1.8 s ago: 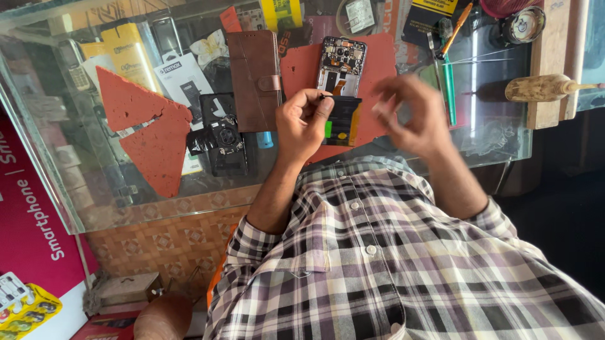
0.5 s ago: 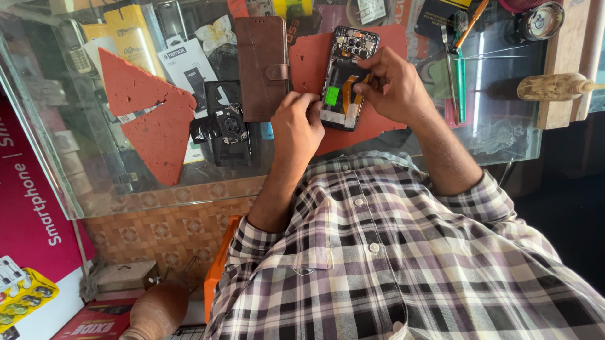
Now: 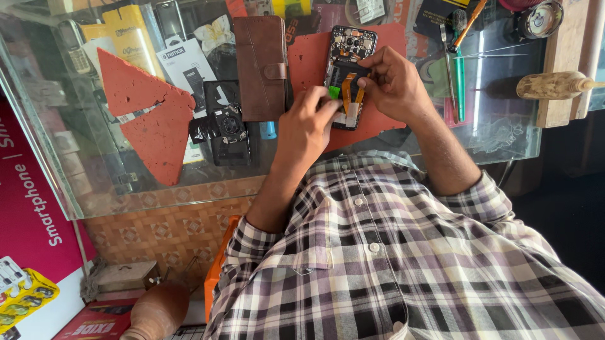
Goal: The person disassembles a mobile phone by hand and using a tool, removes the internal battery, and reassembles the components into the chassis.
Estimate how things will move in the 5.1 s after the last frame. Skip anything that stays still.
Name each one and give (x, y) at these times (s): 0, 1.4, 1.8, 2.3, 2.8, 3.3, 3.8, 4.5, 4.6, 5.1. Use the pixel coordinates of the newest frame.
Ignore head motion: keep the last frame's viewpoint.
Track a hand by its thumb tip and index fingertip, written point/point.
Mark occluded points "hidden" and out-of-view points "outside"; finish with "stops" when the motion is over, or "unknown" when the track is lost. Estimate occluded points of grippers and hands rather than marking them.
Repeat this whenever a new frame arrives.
smartphone with open back: (348, 77) (348, 77) (348, 77) (348, 77) (348, 77) (349, 77) (354, 80) (354, 84) (357, 90) (390, 125)
black battery with green sticker: (346, 85) (347, 85) (347, 85) (347, 85) (345, 89) (347, 88) (353, 93) (352, 96) (355, 102) (373, 148)
left hand: (337, 113)/(336, 105) (339, 113)/(340, 96) (338, 111)/(340, 93) (345, 107)/(341, 100) (323, 51)/(321, 48) (331, 82)/(322, 66) (344, 81)/(326, 68) (359, 104)/(344, 72) (358, 107)/(345, 75) (377, 150)/(362, 112)
right hand: (361, 81)/(366, 67) (359, 82)/(364, 64) (360, 83)/(364, 64) (359, 82)/(364, 64) (359, 82)/(364, 65) (359, 83)/(360, 61) (364, 88)/(379, 69) (367, 91)/(386, 56) (369, 93)/(392, 52) (393, 128)/(412, 88)

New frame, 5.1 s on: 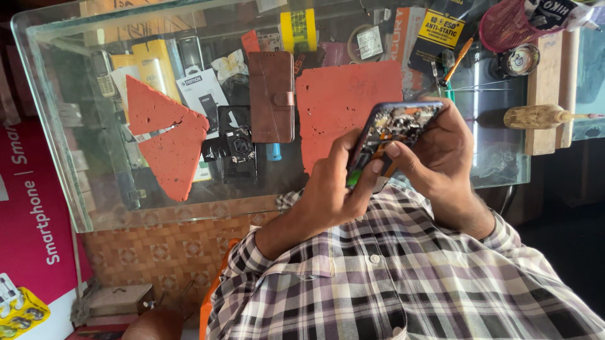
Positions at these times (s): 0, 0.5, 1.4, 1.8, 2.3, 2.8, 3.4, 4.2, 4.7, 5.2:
smartphone with open back: (389, 142) (396, 143) (396, 144) (393, 143) (397, 143) (396, 141) (385, 139) (346, 100) (347, 122) (346, 112)
black battery with green sticker: (374, 162) (376, 169) (381, 170) (378, 169) (375, 169) (371, 169) (380, 155) (355, 112) hidden hidden
left hand: (378, 165)/(364, 130) (382, 171)/(373, 138) (371, 163)/(378, 135) (374, 161)/(376, 124) (376, 168)/(378, 130) (376, 160)/(378, 131) (363, 141)/(372, 115) (309, 109)/(324, 86) (326, 109)/(327, 89) (344, 91)/(341, 91)
right hand: (392, 145)/(409, 110) (393, 152)/(414, 113) (389, 149)/(414, 115) (384, 151)/(410, 118) (386, 151)/(414, 117) (384, 149)/(414, 113) (386, 144)/(400, 98) (377, 123)/(375, 113) (360, 128)/(348, 132) (361, 104)/(360, 108)

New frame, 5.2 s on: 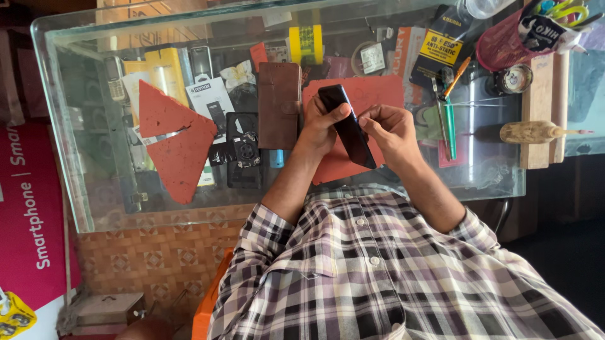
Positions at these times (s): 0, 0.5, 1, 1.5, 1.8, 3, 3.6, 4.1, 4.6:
left hand: (347, 107)/(343, 107) (347, 107)/(342, 107) (346, 106)/(341, 107) (345, 107)/(343, 107) (345, 108)/(341, 108) (345, 106)/(342, 107) (345, 106)/(342, 107) (344, 108)/(341, 108) (338, 97)/(343, 86)

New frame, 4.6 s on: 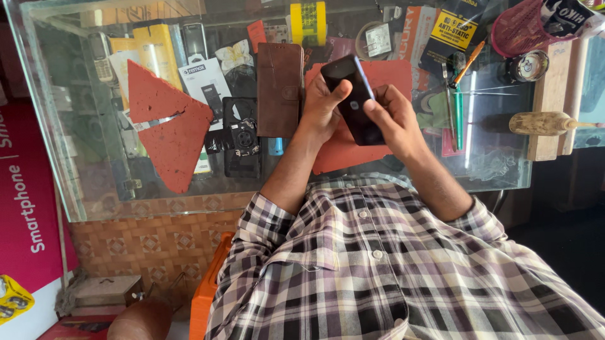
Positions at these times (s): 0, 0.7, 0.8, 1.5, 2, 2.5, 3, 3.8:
left hand: (345, 81)/(350, 70) (323, 70)/(372, 68) (321, 70)/(367, 68) (327, 69)/(373, 65) (332, 70)/(353, 77) stops
right hand: (371, 100)/(369, 103) (371, 94)/(359, 92) (370, 95)/(357, 94) (371, 94)/(363, 91) (377, 90)/(366, 83) stops

